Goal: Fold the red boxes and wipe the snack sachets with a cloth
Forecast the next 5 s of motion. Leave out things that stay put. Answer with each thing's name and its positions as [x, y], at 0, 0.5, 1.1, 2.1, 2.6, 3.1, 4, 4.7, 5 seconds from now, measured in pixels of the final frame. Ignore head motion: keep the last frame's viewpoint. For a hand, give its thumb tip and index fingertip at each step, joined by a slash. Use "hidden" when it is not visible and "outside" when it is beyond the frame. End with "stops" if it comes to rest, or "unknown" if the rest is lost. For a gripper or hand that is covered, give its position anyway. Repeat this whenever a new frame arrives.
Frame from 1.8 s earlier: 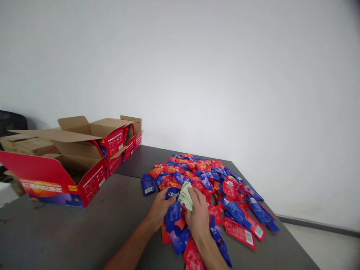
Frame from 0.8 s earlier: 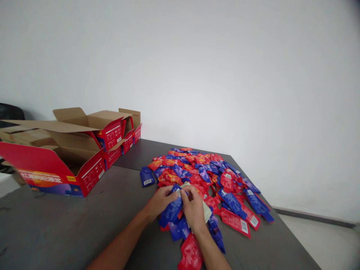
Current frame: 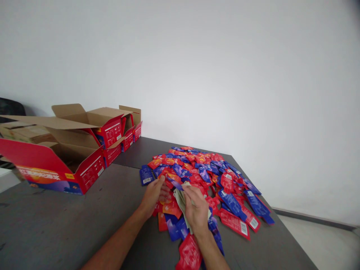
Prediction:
pale green cloth: [181, 202] [183, 195] [174, 199] [174, 198] [180, 192] [169, 201] [172, 198] [168, 195] [162, 187]
blue snack sachet: [175, 184] [166, 186] [165, 187] [161, 194] [165, 211] [164, 190] [127, 190] [102, 203] [102, 203]
left hand: [166, 178]/[166, 183] [170, 190]/[169, 173] [172, 196]/[175, 176] [167, 184]/[165, 172] [173, 186]/[180, 189] [165, 182]/[167, 174] [154, 184]/[153, 179] [144, 178]/[146, 178] [154, 180]/[155, 177]
right hand: [186, 194]/[181, 188] [179, 204]/[186, 185] [183, 207]/[170, 193] [182, 208]/[174, 189] [185, 203]/[178, 185] [179, 212]/[166, 195] [183, 212]/[171, 194] [179, 208]/[166, 191] [171, 200]/[160, 180]

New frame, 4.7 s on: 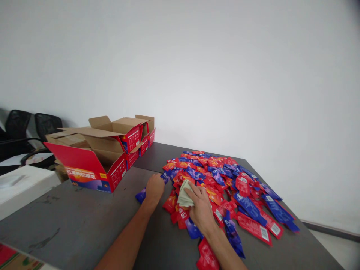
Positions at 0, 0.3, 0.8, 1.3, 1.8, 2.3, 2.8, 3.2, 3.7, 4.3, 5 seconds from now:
pale green cloth: [186, 194] [181, 186] [187, 188] [180, 193] [184, 190] [183, 195] [188, 193] [187, 193] [184, 190] [187, 189] [184, 190]
blue snack sachet: [163, 178] [171, 178] [174, 192] [166, 180] [170, 193] [166, 179] [153, 179] [150, 182] stops
red snack sachet: [170, 202] [170, 202] [170, 202] [170, 202] [170, 202] [170, 202] [170, 202] [170, 202] [168, 179] [175, 188] [176, 179]
left hand: [162, 178]/[164, 179] [172, 180]/[173, 177] [182, 193]/[186, 183] [170, 184]/[168, 170] [178, 183]/[184, 185] [168, 185]/[168, 175] [156, 189]/[160, 182] [176, 185]/[174, 191] [162, 177]/[161, 178] [169, 189]/[168, 189] [180, 191]/[182, 179]
right hand: [197, 206]/[183, 190] [189, 199]/[179, 180] [194, 201]/[183, 183] [188, 206]/[180, 186] [190, 201]/[183, 182] [190, 204]/[181, 190] [193, 202]/[187, 189] [191, 203]/[185, 189] [193, 202]/[185, 183] stops

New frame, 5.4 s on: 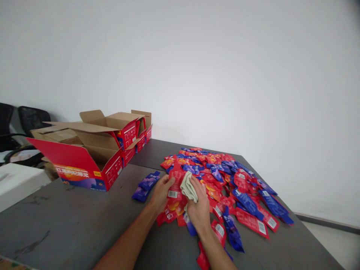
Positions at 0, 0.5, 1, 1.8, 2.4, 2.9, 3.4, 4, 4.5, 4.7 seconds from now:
pale green cloth: [188, 187] [189, 186] [182, 193] [191, 186] [178, 194] [183, 189] [177, 197] [176, 198] [179, 194] [176, 198]
red snack sachet: [175, 185] [179, 194] [161, 188] [135, 179] stops
red snack sachet: [167, 216] [167, 216] [167, 216] [171, 216] [172, 187] [176, 201] [175, 182] [174, 179] [171, 185] [170, 187]
left hand: [176, 179]/[177, 179] [178, 177]/[187, 176] unknown
right hand: [192, 199]/[187, 179] [195, 199]/[185, 180] [187, 203]/[177, 191] [198, 197]/[191, 183] [186, 203]/[176, 187] [190, 200]/[180, 182] [182, 205]/[171, 192] [182, 204]/[171, 193] [186, 203]/[173, 189] [182, 207]/[170, 194]

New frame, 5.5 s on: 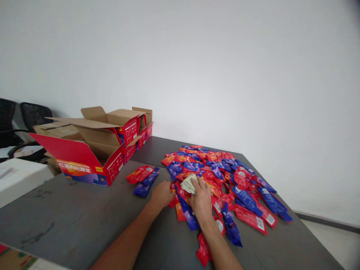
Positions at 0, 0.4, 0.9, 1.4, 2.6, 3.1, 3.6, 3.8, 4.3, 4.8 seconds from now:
pale green cloth: [189, 184] [187, 187] [185, 183] [186, 182] [178, 187] [183, 184] [175, 193] [183, 186] [193, 185] [193, 185]
red snack sachet: [173, 198] [171, 198] [167, 182] [175, 191] [175, 174] [175, 192] [172, 179] [168, 173] [151, 177] [151, 177]
left hand: [174, 192]/[172, 191] [171, 194]/[169, 192] [169, 178]/[169, 176] [178, 180]/[184, 175] [178, 180]/[177, 170] [178, 176]/[183, 177] [176, 176]/[179, 171] [168, 173]/[170, 165] [179, 182]/[183, 173] [180, 187]/[179, 186]
right hand: [196, 194]/[191, 180] [188, 196]/[189, 182] [193, 196]/[185, 178] [193, 195]/[183, 177] [186, 201]/[179, 179] [190, 196]/[179, 180] [182, 203]/[169, 190] [190, 197]/[180, 183] [197, 193]/[192, 182] [196, 193]/[191, 181]

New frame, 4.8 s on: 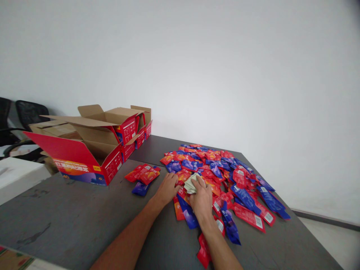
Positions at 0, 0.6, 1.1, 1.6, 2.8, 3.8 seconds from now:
pale green cloth: [192, 184] [177, 187] [184, 183] [183, 184] [179, 189] [196, 183]
red snack sachet: [181, 186] [185, 175] [178, 186] [175, 177] hidden [158, 183]
left hand: [179, 186]/[178, 185] [177, 182]/[180, 175] [179, 186]/[183, 173] [173, 176]/[172, 167] unknown
right hand: [195, 192]/[190, 180] [184, 197]/[173, 183] [189, 194]/[181, 179] [190, 196]/[182, 178] [184, 199]/[174, 186] [200, 192]/[194, 180]

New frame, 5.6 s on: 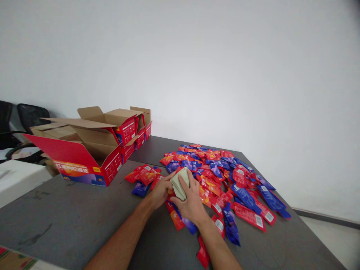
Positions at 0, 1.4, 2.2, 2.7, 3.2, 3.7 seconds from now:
pale green cloth: [181, 184] [188, 178] [183, 181] [183, 183] [189, 181] [190, 180]
red snack sachet: [174, 183] [173, 182] [172, 192] [174, 179] [146, 188] [150, 185]
left hand: [173, 190]/[180, 170] [172, 179]/[172, 169] [178, 175]/[183, 173] [174, 178]/[176, 169] [166, 182]/[172, 178] [172, 195]/[180, 193]
right hand: [176, 197]/[179, 176] [188, 184]/[187, 175] [185, 189]/[179, 178] [186, 193]/[178, 181] [192, 189]/[187, 179] [194, 187]/[190, 177]

